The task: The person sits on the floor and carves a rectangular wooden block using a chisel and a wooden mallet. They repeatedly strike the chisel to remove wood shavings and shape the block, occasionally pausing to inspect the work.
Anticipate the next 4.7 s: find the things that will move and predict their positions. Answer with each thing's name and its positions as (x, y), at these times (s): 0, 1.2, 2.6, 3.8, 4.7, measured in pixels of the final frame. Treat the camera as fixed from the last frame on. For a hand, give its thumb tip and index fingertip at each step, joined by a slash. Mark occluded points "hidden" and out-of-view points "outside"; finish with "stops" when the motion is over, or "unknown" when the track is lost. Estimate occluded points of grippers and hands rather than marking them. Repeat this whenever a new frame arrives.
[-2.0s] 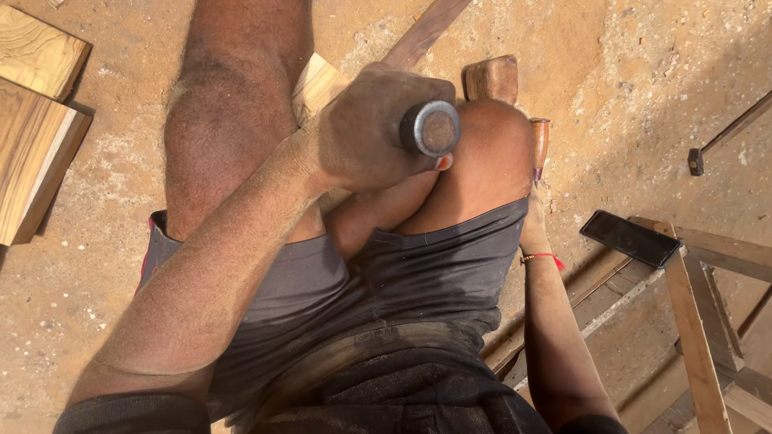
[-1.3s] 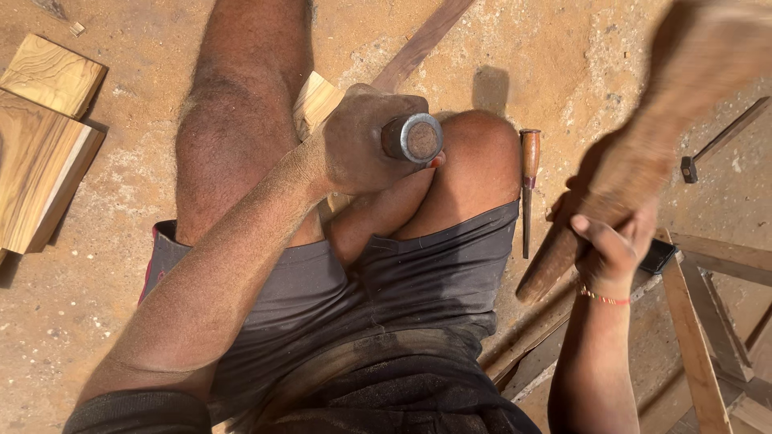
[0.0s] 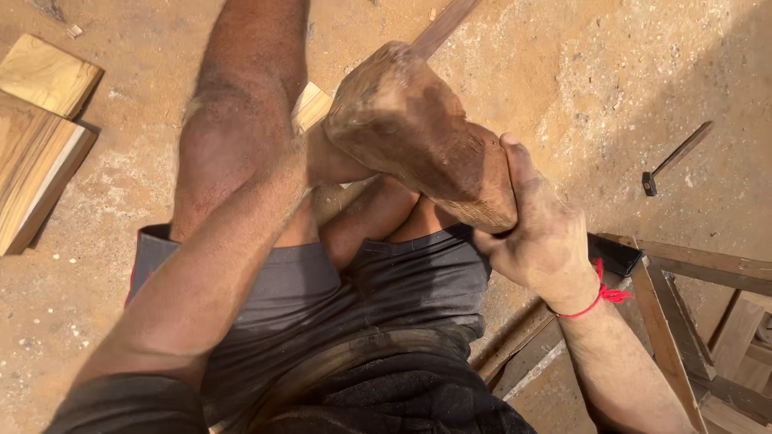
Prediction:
wooden mallet: (416, 139) (539, 143) (474, 147) (550, 125) (442, 111)
wide chisel with blue band: hidden (421, 133) hidden (376, 113) hidden
left hand: (432, 153)/(424, 126) (439, 160)/(424, 140) (426, 158)/(420, 143) (417, 141)/(402, 125) (403, 123)/(393, 114)
right hand: (481, 230)/(518, 144) (500, 242)/(591, 184) (492, 241)/(563, 186) (495, 234)/(591, 167) (493, 211)/(551, 132)

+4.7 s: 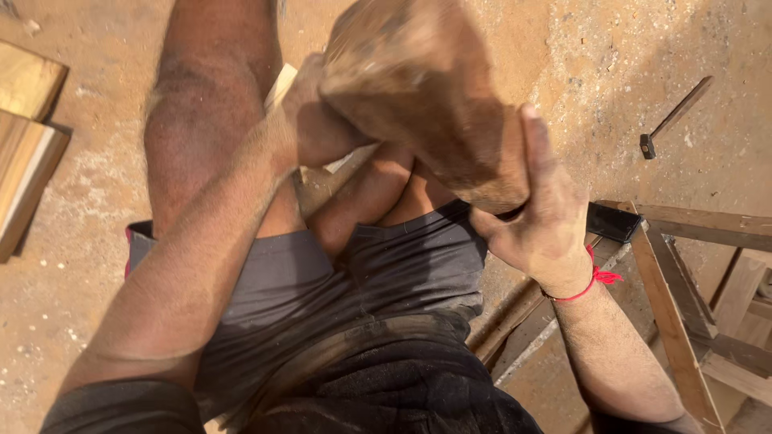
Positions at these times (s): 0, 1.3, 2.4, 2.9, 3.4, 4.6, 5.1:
wooden mallet: (428, 102) (403, 105) (386, 117) (382, 127) (637, 68) (560, 92) (417, 135)
wide chisel with blue band: hidden hidden hidden hidden (390, 87) (406, 127) (410, 128)
left hand: (391, 116)/(379, 108) (395, 140)/(392, 121) (399, 146)/(392, 119) (394, 143)/(384, 110) (423, 121)/(400, 104) (413, 162)/(412, 138) (408, 160)/(423, 129)
right hand: (486, 202)/(539, 118) (469, 201)/(508, 121) (465, 201)/(491, 116) (457, 209)/(481, 140) (513, 206)/(635, 144) (481, 212)/(548, 140) (471, 213)/(498, 139)

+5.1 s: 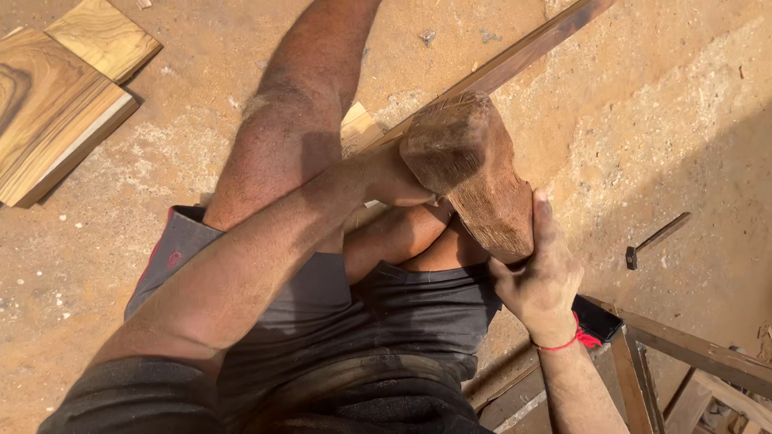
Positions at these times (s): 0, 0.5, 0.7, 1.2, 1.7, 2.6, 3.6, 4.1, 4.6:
wooden mallet: (473, 175) (604, 183) (477, 168) (556, 160) (571, 176) (690, 202) (536, 246) (519, 159) (519, 159)
wide chisel with blue band: (465, 166) (470, 168) (470, 161) (472, 144) (465, 165) (413, 168) (449, 110) (537, 161) (643, 204)
long wooden plank with mortise: (513, 60) (513, 60) (513, 60) (513, 60) (513, 60) (513, 60) (513, 60) (513, 60) (460, 80)
left hand: (464, 196)/(484, 172) (451, 195)/(459, 176) (454, 195)/(472, 156) (453, 180)/(459, 155) (462, 194)/(471, 172) (427, 195)/(419, 174) (538, 139)/(484, 149) (606, 201)/(564, 184) (370, 206)/(347, 141)
right hand: (500, 258)/(555, 199) (511, 268)/(608, 238) (498, 257)/(558, 208) (519, 253)/(610, 213) (501, 258)/(595, 222) (541, 242)/(649, 206) (508, 275)/(539, 250) (565, 238)/(595, 195) (585, 204)/(580, 188)

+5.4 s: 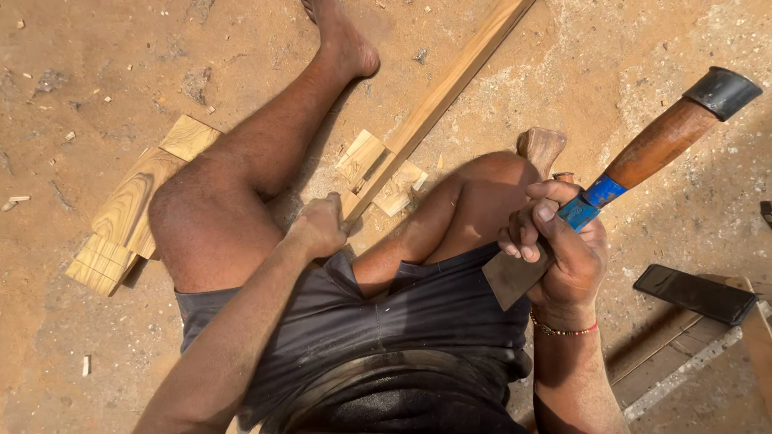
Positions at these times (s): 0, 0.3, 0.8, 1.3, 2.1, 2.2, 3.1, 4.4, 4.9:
wide chisel with blue band: (607, 189) (566, 170) (424, 166) (457, 219) (380, 165) (386, 170) (401, 173) (351, 210) (423, 215)
long wooden plank with mortise: (464, 72) (460, 78) (435, 74) stops
left hand: (355, 224)/(331, 211) (350, 237)/(334, 207) (369, 176)/(374, 122) (463, 210)/(458, 194) (341, 153)/(342, 155) (339, 160)/(342, 156) (385, 163)/(382, 158) (457, 225)/(439, 188) (462, 225)/(453, 205)
right hand: (549, 209)/(539, 190) (514, 197)/(497, 172) (388, 221)/(377, 204) (434, 183)/(425, 172) (430, 199)/(432, 180) (437, 206)/(440, 190) (453, 175)/(454, 169) (318, 221)/(302, 193) (422, 210)/(410, 188)

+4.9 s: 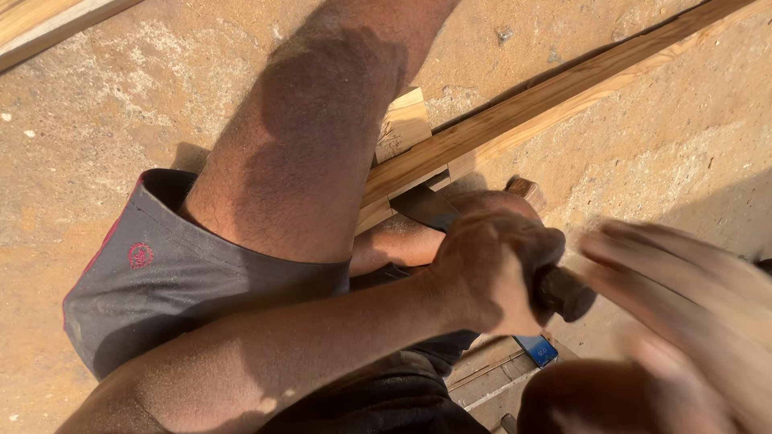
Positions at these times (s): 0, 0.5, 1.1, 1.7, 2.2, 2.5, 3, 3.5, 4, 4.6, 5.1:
wide chisel with blue band: (489, 251) (469, 244) (466, 241) (459, 243) (472, 238) (461, 235) (441, 207) (451, 213) (446, 196) (432, 187) (528, 181)
left hand: (543, 296)/(541, 269) (562, 337)/(564, 275) (572, 329)/(553, 274) (565, 303)/(555, 245) (554, 338)/(559, 263) (550, 322)/(557, 266) (531, 270)/(522, 255) (548, 269)/(537, 229) (553, 265)/(543, 225) (545, 251)/(528, 219) (605, 233)/(601, 209)
right hand: (540, 277)/(522, 235) (515, 315)/(501, 259) (514, 263)/(495, 229) (484, 270)/(470, 225) (494, 277)/(478, 237) (513, 273)/(496, 236) (480, 249)/(468, 223) (534, 245)/(521, 226) (514, 217)/(511, 206) (494, 202)/(484, 190) (682, 248)/(663, 200)

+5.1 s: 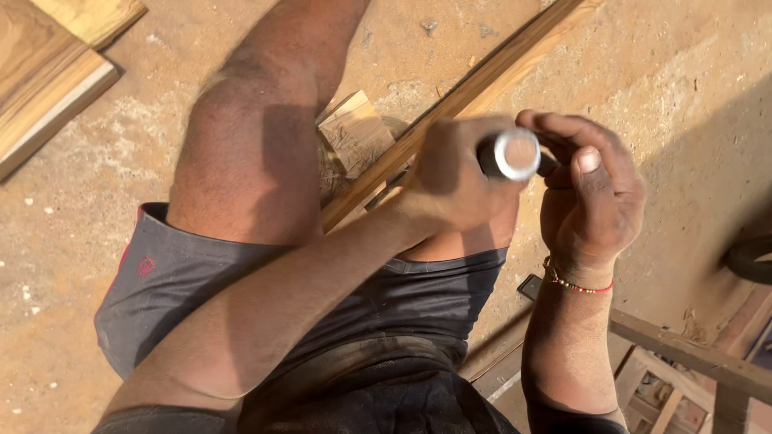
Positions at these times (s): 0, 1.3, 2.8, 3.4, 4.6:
wide chisel with blue band: (497, 157) (537, 220) stops
long wooden plank with mortise: (501, 66) (433, 80) (511, 64) (564, 44) (564, 44)
rectangular wooden block with tenons: (46, 78) hidden outside outside (443, 37)
left hand: (529, 172)/(522, 152) (293, 149)/(300, 171) outside unknown
right hand: (565, 159)/(546, 125) (528, 167)/(558, 140) (453, 130)/(462, 75) (434, 150)/(397, 144) (442, 109)/(437, 69)

